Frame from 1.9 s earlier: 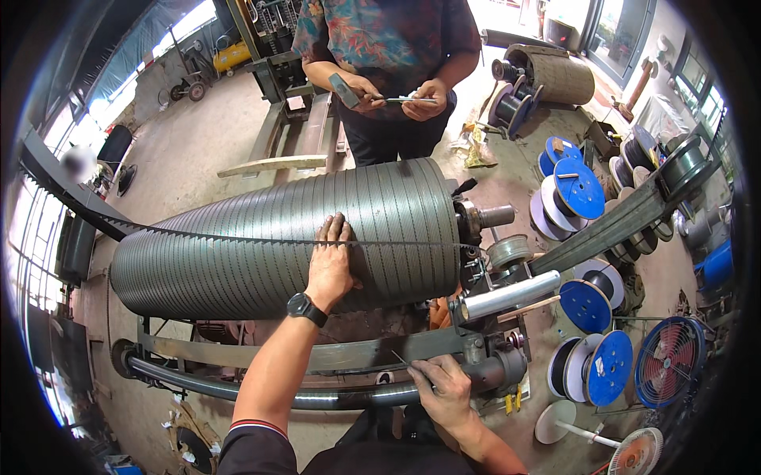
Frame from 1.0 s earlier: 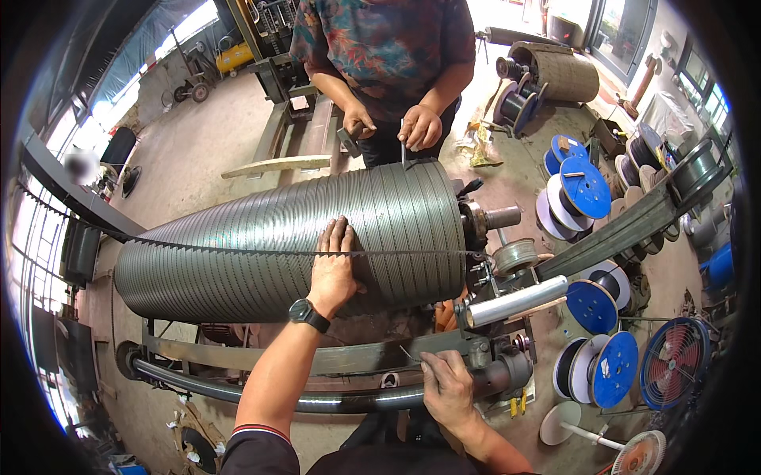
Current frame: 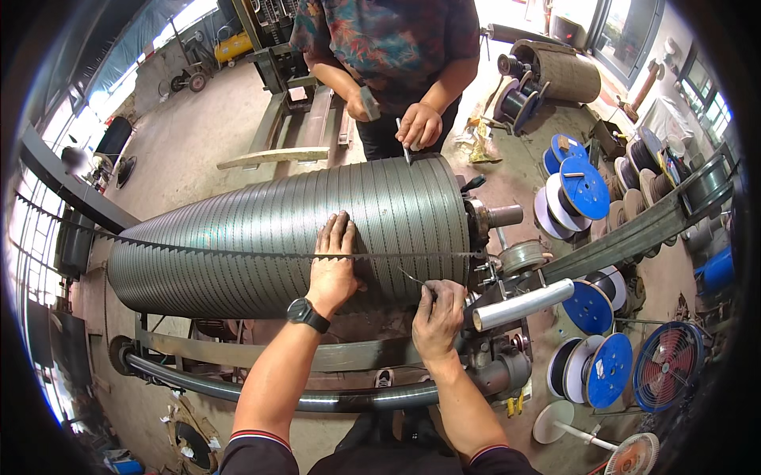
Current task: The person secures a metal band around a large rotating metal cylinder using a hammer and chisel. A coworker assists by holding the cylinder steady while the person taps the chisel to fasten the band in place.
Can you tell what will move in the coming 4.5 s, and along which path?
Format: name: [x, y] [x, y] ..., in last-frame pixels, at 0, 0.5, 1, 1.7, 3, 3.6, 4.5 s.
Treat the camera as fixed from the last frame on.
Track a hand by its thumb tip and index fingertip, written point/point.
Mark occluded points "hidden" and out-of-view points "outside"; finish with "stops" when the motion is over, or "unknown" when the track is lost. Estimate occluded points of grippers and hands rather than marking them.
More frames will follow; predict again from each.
short thin metal wire piece: [413, 278] [398, 301] [398, 307] [397, 307] [397, 301] [404, 294] [414, 279]
left hand: [360, 285]/[351, 222] [360, 285]/[349, 222] [359, 285]/[347, 221] [359, 285]/[348, 221] [363, 263]/[350, 222] [362, 277]/[349, 224] [360, 286]/[349, 223]
right hand: [425, 289]/[430, 284] [414, 310]/[419, 304] [413, 318]/[418, 311] [412, 317]/[417, 311] [412, 311]/[417, 306] [418, 304]/[422, 297] [423, 290]/[427, 284]

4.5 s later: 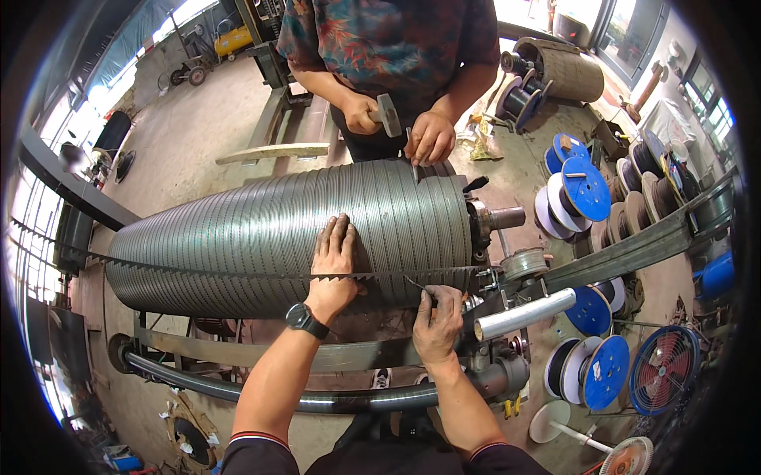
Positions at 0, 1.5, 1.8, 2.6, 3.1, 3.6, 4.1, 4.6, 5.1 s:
short thin metal wire piece: [415, 284] [426, 184] [426, 185] [426, 185] [429, 186] [429, 190] [431, 194] stops
left hand: [360, 288]/[350, 225] [366, 283]/[355, 224] [371, 281]/[357, 224] [356, 270]/[356, 224] [356, 272]/[356, 225] [366, 287]/[357, 227] stops
right hand: [424, 294]/[429, 289] [434, 184]/[438, 183] [433, 189]/[437, 191] [429, 184]/[432, 186] [434, 188]/[436, 189] [435, 190]/[437, 190] [438, 196]/[440, 197] [440, 201]/[441, 202] [437, 204]/[437, 204]

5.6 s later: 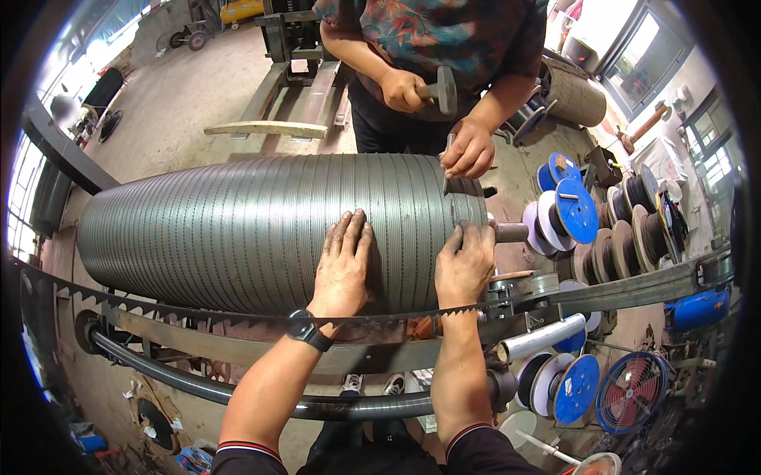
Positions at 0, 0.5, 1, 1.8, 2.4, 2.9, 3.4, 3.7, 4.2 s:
large wire-wound metal cylinder: [285, 232] [292, 232] [295, 230] [301, 230] [313, 227] [313, 225] [307, 227] [302, 231] [296, 232]
short thin metal wire piece: [454, 218] [458, 229] [456, 237] [456, 249] [459, 221] [442, 193] stops
right hand: [458, 231]/[461, 223] [460, 242]/[465, 233] [458, 252]/[463, 243] [458, 264]/[464, 254] [462, 234]/[468, 225] [451, 201]/[451, 198] [453, 186]/[454, 188] stops

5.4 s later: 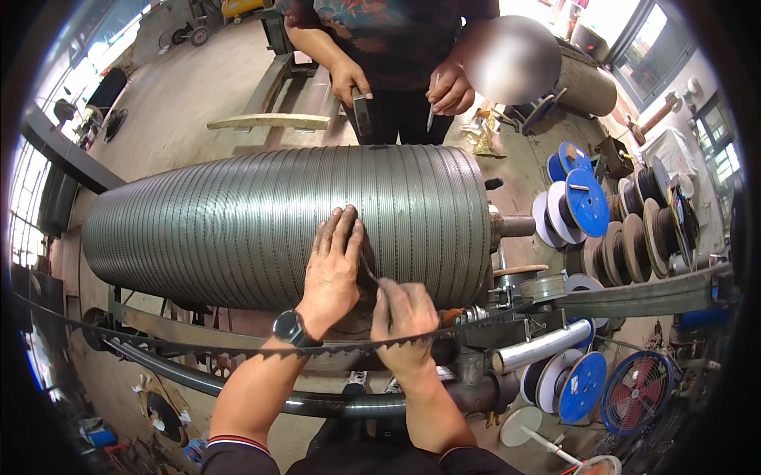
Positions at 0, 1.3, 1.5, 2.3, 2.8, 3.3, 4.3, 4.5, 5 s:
large wire-wound metal cylinder: [293, 227] [304, 228] [303, 228] [303, 227] [310, 228] [317, 237] [319, 238] [322, 238] [326, 239]
short thin metal wire piece: [371, 274] [446, 193] [444, 194] [423, 298] [422, 313] [403, 378] [397, 402] [402, 406] [397, 398]
left hand: [350, 279]/[357, 221] [353, 291]/[356, 221] [354, 290]/[355, 220] [353, 290]/[356, 221] [351, 283]/[349, 215] stops
right hand: [385, 294]/[387, 281] [460, 199]/[461, 199] [457, 201]/[458, 200] [429, 317]/[430, 315] [428, 330]/[434, 318] [417, 390]/[421, 380] [414, 414]/[415, 406] [417, 414]/[419, 406] [413, 407]/[415, 398]

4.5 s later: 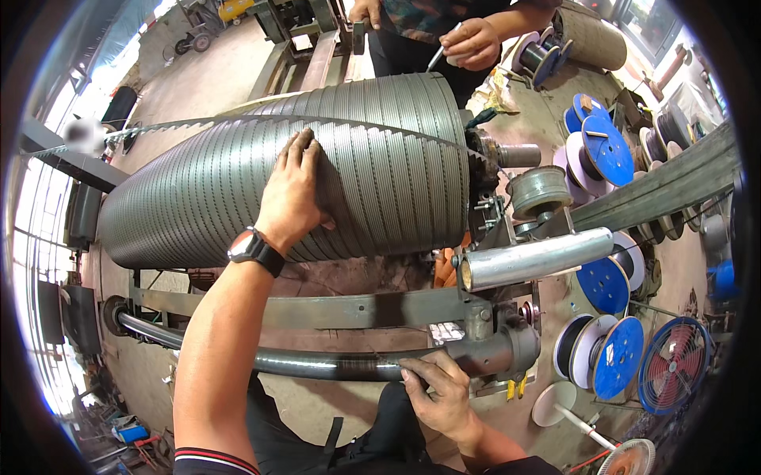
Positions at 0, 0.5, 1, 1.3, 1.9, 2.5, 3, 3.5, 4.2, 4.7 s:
short thin metal wire piece: [384, 360] [378, 350] [389, 342] [375, 333] [378, 333] [395, 324] [404, 205] [363, 235] [362, 236] [367, 240]
left hand: [323, 220]/[313, 140] [325, 224]/[315, 144] [332, 234]/[317, 170] [336, 237]/[322, 176] [329, 238]/[328, 197] [319, 226]/[306, 141] [328, 221]/[311, 144] [325, 215]/[316, 145] [323, 218]/[315, 154] [322, 206]/[315, 157]
right hand: [404, 372]/[404, 361] [398, 362]/[399, 350] [408, 355]/[409, 345] [395, 350]/[395, 339] [401, 346]/[403, 335] [411, 340]/[414, 328] [404, 223]/[408, 209] [375, 262]/[379, 244] [377, 263]/[382, 245] [381, 260]/[385, 243]

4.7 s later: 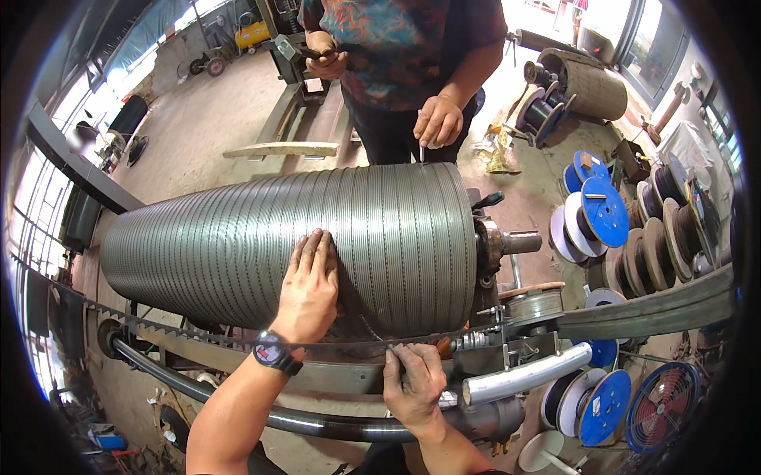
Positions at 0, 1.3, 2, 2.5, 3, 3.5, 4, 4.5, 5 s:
short thin metal wire piece: [377, 337] [375, 381] [387, 388] [387, 383] [423, 317] [446, 260] [441, 260] [415, 299] [361, 339]
left hand: [333, 293]/[328, 246] [329, 314]/[330, 275] [309, 277]/[320, 237] [329, 292]/[329, 230] [326, 287]/[322, 222] [330, 308]/[325, 236] [321, 292]/[323, 246] [321, 295]/[325, 246] [328, 288]/[325, 245]
right hand: [388, 354]/[394, 343] [382, 395]/[387, 386] [396, 404]/[401, 394] [393, 397]/[399, 387] [425, 332]/[433, 321] [444, 276]/[451, 267] [439, 286]/[445, 276] [415, 317]/[420, 309] [376, 361]/[379, 351]

